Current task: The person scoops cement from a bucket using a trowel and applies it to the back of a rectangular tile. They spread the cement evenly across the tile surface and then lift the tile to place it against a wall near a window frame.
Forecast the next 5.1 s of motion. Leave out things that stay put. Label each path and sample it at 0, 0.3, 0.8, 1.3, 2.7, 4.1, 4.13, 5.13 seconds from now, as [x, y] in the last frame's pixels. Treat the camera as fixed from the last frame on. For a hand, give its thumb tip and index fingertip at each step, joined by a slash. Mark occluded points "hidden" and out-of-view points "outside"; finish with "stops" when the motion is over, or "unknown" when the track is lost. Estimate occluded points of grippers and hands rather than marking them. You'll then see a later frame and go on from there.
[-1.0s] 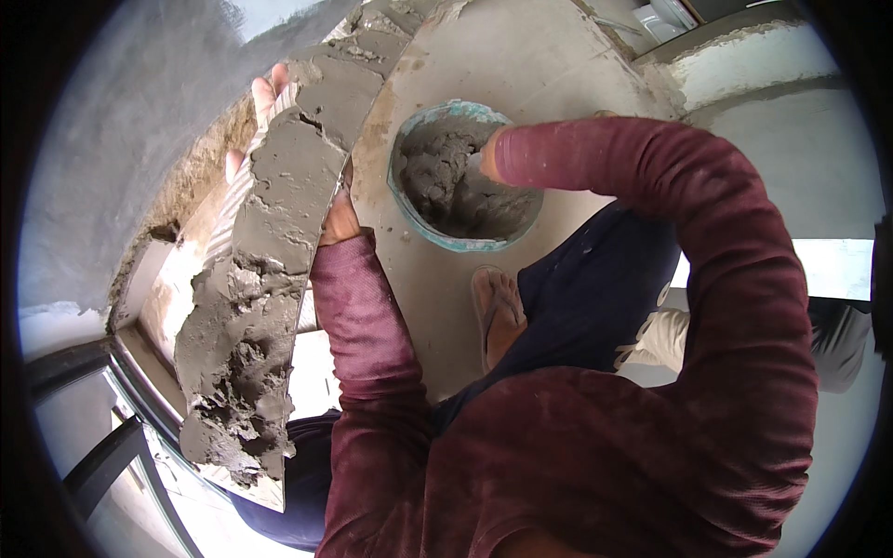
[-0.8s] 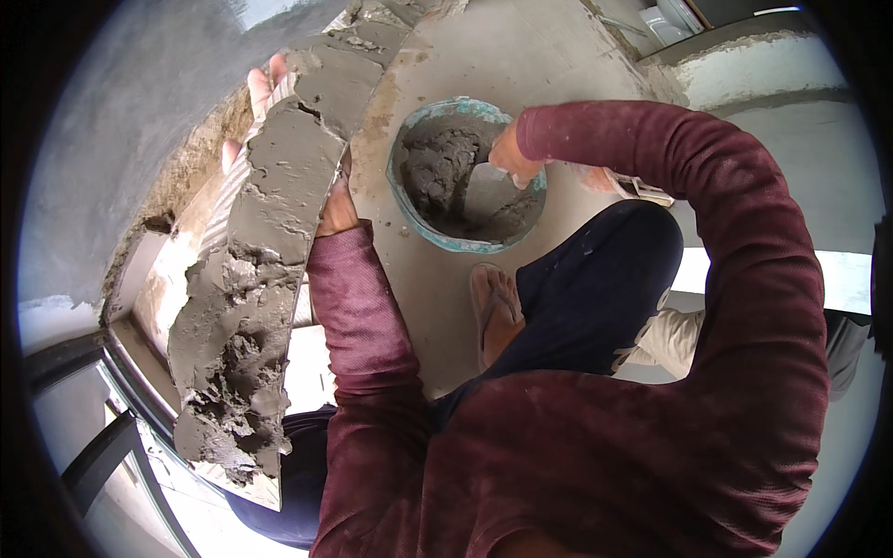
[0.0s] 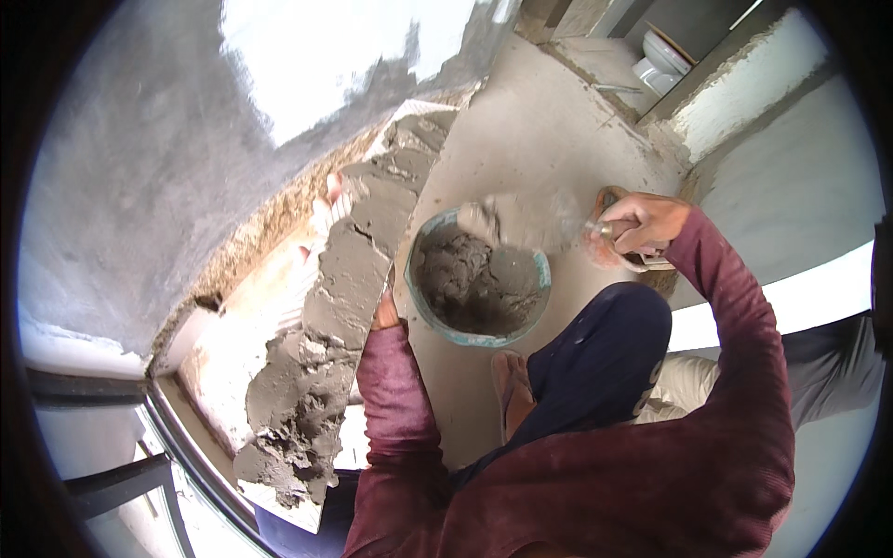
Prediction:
long rectangular tile coated with cement: [349, 279] [364, 249] [370, 246] [354, 273] [328, 273] [299, 283] [299, 282] [243, 247]
metal trowel with wooden handle: [547, 223] [534, 115] [512, 136] [586, 215] [569, 277] stops
left hand: [295, 248]/[322, 200] [298, 253]/[326, 214] [298, 245]/[332, 210] [293, 244]/[324, 208] [302, 239]/[320, 220] [265, 335]/[266, 268] [267, 337]/[266, 266] [309, 187]/[300, 170]
right hand: [621, 256]/[599, 244] [568, 192]/[567, 159] [539, 203]/[547, 176] [612, 249]/[606, 227] [418, 234]/[383, 209] [388, 191]/[367, 198] [389, 185]/[367, 194] [434, 93]/[381, 98]

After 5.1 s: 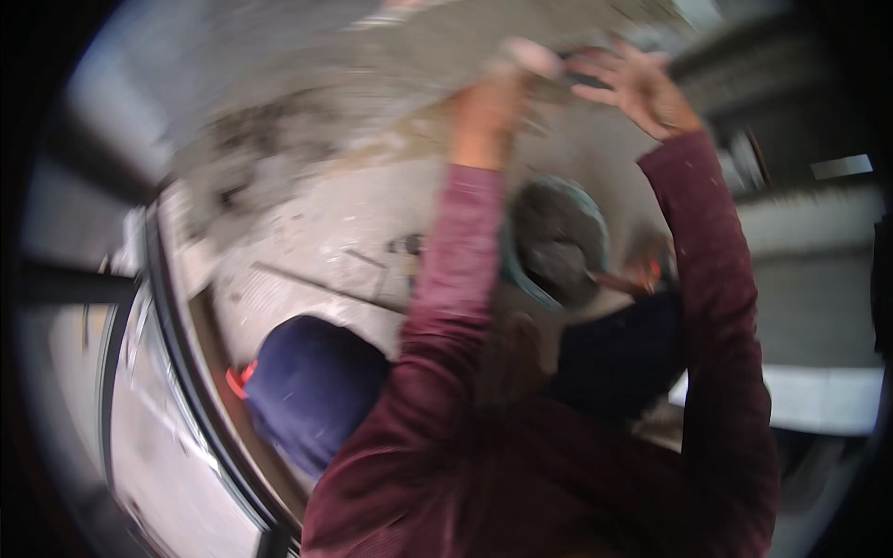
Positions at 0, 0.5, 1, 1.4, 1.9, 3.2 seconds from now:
long rectangular tile coated with cement: [405, 77] [411, 82] [409, 94] [413, 97] [406, 96] [482, 122]
metal trowel with wooden handle: [572, 272] [570, 263] [573, 240] [577, 256] [568, 264] [486, 254]
left hand: [518, 64]/[505, 51] [480, 68]/[469, 33] [499, 85]/[421, 46] [491, 88]/[426, 59] [471, 76]/[458, 65] [606, 86]/[497, 42]
right hand: [646, 70]/[584, 49] [598, 283]/[602, 274] [601, 258]/[599, 255] [596, 255]/[595, 248] [611, 268]/[605, 264] [539, 352]/[543, 335]

